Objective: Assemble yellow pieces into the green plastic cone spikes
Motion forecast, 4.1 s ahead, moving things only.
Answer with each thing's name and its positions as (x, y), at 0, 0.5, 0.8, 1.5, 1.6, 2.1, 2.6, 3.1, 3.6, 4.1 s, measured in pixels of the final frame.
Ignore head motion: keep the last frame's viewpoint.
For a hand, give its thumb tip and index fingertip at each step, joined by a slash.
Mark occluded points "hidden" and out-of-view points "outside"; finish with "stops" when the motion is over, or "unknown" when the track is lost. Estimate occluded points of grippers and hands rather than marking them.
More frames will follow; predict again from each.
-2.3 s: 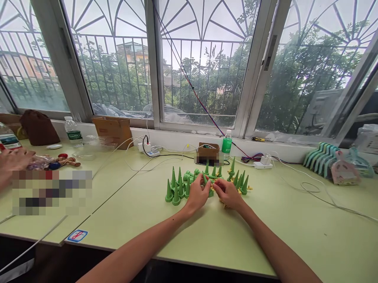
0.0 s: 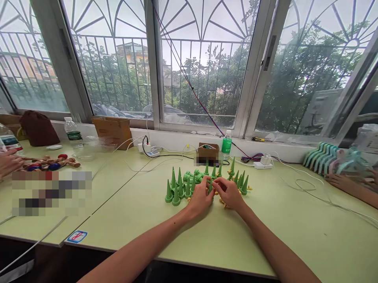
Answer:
green plastic cone spike: (211, 186) (210, 189) (210, 189) (216, 184) (217, 184) (216, 186) (216, 188) (210, 178) (211, 177) (218, 162)
left hand: (216, 188)/(214, 182) (213, 193)/(214, 183) (213, 195)/(214, 184) (218, 190)/(217, 193) (220, 195)/(219, 201) (224, 205)/(220, 211) (224, 206)/(219, 212) stops
right hand: (213, 183)/(214, 188) (210, 187)/(212, 191) (210, 186)/(213, 192) (217, 181)/(221, 186) (218, 180)/(222, 186) (220, 179)/(222, 183) (220, 180)/(221, 184) (212, 170)/(212, 174) (213, 167)/(213, 172) (223, 152)/(221, 156)

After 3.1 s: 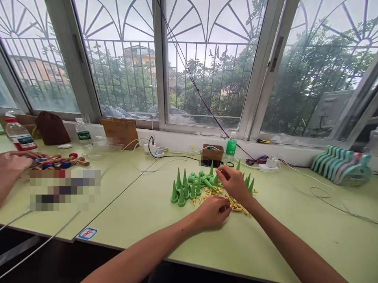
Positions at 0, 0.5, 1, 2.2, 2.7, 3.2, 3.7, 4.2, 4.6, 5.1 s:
green plastic cone spike: (216, 179) (217, 178) (224, 163) (222, 165) (223, 167) (223, 169) (225, 169) (226, 166) stops
right hand: (218, 171)/(218, 176) (219, 168)/(218, 174) (229, 153)/(227, 157) (222, 154)/(221, 160) (224, 155)/(223, 160) (224, 157)/(224, 160) (225, 156)/(224, 157) (213, 166)/(210, 163) (212, 172)/(209, 167) (214, 173)/(211, 173)

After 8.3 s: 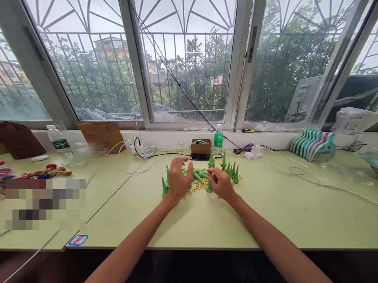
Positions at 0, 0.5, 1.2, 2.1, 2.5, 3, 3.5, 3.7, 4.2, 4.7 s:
green plastic cone spike: (210, 185) (209, 186) (209, 185) (209, 187) (211, 183) (213, 178) (208, 177) stops
green plastic cone spike: (164, 189) (164, 189) (172, 188) stops
green plastic cone spike: (168, 175) (169, 176) (175, 173) stops
left hand: (191, 164)/(190, 162) (159, 168)/(169, 170) (167, 166)/(177, 169) (160, 162)/(169, 163) (211, 183)/(216, 179) (215, 185)/(213, 185) (211, 181)/(210, 182) stops
right hand: (210, 174)/(206, 173) (210, 174)/(206, 173) (210, 173)/(208, 172) (211, 174)/(208, 173) (212, 172)/(209, 169) (213, 169)/(212, 171) (213, 172)/(213, 177) (212, 180)/(213, 184) (216, 181)/(216, 184) (215, 182)/(216, 184)

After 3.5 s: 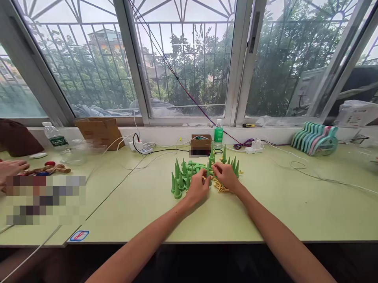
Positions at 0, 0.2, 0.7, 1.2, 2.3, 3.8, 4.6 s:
small yellow plastic piece: hidden hidden (214, 177) (214, 178) (211, 176) (209, 172) (210, 171)
right hand: (213, 167)/(213, 172) (212, 175)/(213, 179) (216, 176)/(216, 179) (216, 178)/(216, 180) (213, 175)/(214, 177) (211, 170)/(212, 171) (212, 170)/(211, 171)

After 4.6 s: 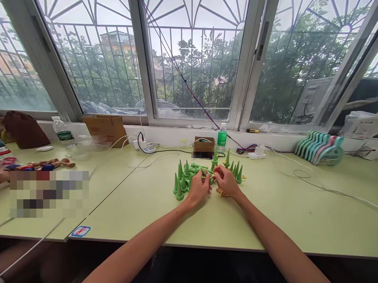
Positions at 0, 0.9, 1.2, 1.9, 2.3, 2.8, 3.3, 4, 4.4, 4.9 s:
left hand: (212, 173)/(210, 177) (212, 173)/(210, 176) (212, 173)/(210, 175) (212, 173)/(211, 176) (212, 174)/(210, 176) (211, 173)/(210, 176) (212, 174)/(211, 177) (214, 175)/(212, 179) (216, 178)/(214, 179) (212, 181)/(215, 176)

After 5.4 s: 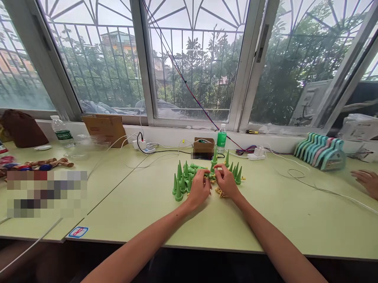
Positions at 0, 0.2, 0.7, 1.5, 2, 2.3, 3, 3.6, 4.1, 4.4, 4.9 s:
left hand: (209, 179)/(212, 175) (210, 176)/(210, 173) (211, 174)/(211, 171) (212, 175)/(211, 170) (212, 176)/(210, 170) (213, 178)/(210, 170) (214, 177)/(209, 170) (207, 169)/(211, 185) (206, 169)/(214, 189) (207, 169)/(214, 188) (213, 173)/(214, 187)

